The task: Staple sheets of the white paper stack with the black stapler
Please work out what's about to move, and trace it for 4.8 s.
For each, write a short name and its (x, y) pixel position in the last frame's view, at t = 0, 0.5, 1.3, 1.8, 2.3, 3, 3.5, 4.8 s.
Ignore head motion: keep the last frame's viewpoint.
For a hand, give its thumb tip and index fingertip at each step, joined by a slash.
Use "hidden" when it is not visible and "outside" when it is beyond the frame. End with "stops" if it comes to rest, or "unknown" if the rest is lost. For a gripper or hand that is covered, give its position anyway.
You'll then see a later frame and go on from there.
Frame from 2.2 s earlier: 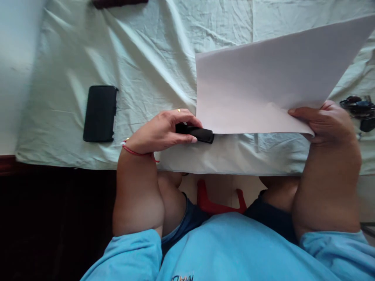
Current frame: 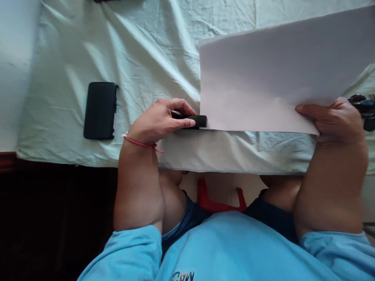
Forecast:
white paper stack: (277, 78) (279, 51) (271, 47) (277, 46) (268, 51) (274, 51) (266, 56) (260, 63)
black stapler: (188, 121) (194, 125) (195, 133) stops
left hand: (196, 123)/(193, 120) (202, 126)/(200, 121) (198, 89)/(184, 107) (197, 95)/(180, 108) (188, 87)/(180, 98) (189, 75)/(193, 95) unknown
right hand: (293, 111)/(300, 98) (296, 91)/(307, 84) (291, 87)/(302, 80) (295, 86)/(306, 82) (291, 90)/(300, 83) (299, 80)/(305, 79) (292, 82)/(298, 80) (294, 96)/(305, 66)

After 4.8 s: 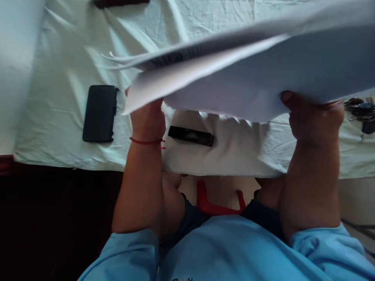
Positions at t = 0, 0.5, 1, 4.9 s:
white paper stack: (252, 70) (229, 69) (236, 63) (244, 60)
right hand: (283, 102)/(294, 73) (278, 99)/(284, 91) (289, 97)/(297, 78) (270, 100)/(280, 93)

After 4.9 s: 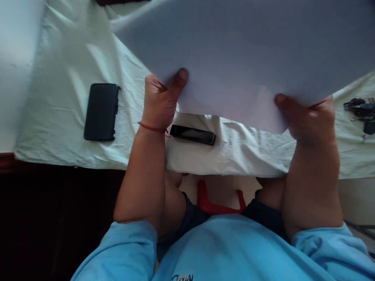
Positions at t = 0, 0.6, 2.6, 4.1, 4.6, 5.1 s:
white paper stack: (246, 59) (260, 79) (261, 84) (268, 93) (270, 94) (274, 80)
black stapler: (193, 135) (193, 135) (193, 135) (191, 125) (192, 127) (195, 140)
left hand: (183, 79)/(183, 71) (196, 95)/(184, 83) (191, 85)/(191, 98) (198, 130)/(196, 124) (200, 128)/(196, 127) (200, 110)/(192, 118)
right hand: (271, 100)/(281, 93) (271, 110)/(283, 107) (277, 114)/(284, 108) (284, 118)/(290, 113) (285, 117)/(290, 109) (288, 105)/(296, 97)

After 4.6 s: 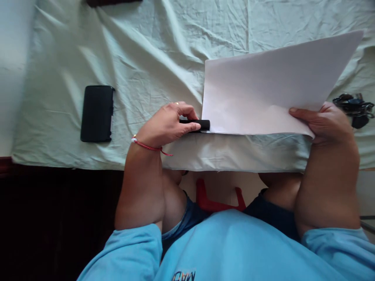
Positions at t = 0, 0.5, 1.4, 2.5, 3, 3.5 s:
white paper stack: (270, 90) (274, 76) (275, 77) (273, 67) (273, 66) (273, 60)
black stapler: (192, 125) (196, 138) stops
left hand: (199, 126)/(196, 126) (200, 108)/(191, 116) (216, 110)/(199, 112) (201, 102)/(192, 108) (196, 87)/(186, 101) (194, 84)/(184, 104)
right hand: (285, 113)/(291, 105) (289, 101)/(297, 92) (286, 102)/(292, 97) (286, 95)/(296, 88) (284, 91)/(296, 88) (284, 88)/(300, 90)

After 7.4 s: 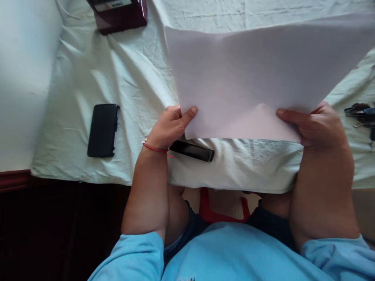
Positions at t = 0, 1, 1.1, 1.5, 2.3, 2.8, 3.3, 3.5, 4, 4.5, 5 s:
white paper stack: (255, 82) (234, 72) (271, 93) (273, 82) (257, 96) (258, 93) (264, 89) (268, 88) (272, 90) (270, 91) (269, 92)
black stapler: (193, 151) (193, 151) (193, 151) (193, 151) (193, 151) (188, 138) (183, 129) (183, 127) (179, 127) (179, 127) (182, 133)
left hand: (202, 104)/(202, 113) (194, 107)/(190, 104) (203, 117)/(191, 121) (210, 115)/(192, 126) (206, 141)/(201, 128) (193, 143)/(191, 136) (189, 131)/(185, 123) (189, 130)/(183, 123) (187, 129)/(181, 122) (187, 131)/(184, 123) (191, 132)/(190, 128)

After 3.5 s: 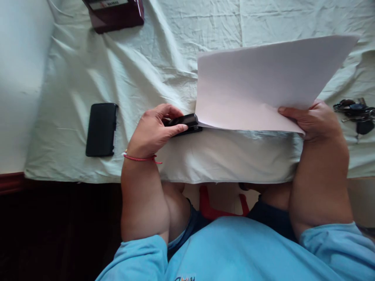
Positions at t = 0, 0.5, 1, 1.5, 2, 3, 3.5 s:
white paper stack: (264, 86) (267, 87) (266, 88) (265, 90) (263, 87) (262, 67) (257, 81)
black stapler: (183, 124) (180, 124) (180, 124) (182, 129) (184, 131) (192, 153) (192, 153)
left hand: (189, 127)/(183, 120) (187, 126)/(181, 119) (187, 128)/(183, 121) (192, 129)/(189, 125) (194, 131)/(192, 130) (198, 112)/(191, 119) (200, 110)/(186, 124)
right hand: (275, 113)/(283, 107) (279, 114)/(288, 107) (278, 114)/(286, 108) (276, 115)/(284, 108) (276, 112)/(283, 104) (281, 103)/(294, 92) (276, 104)/(283, 95)

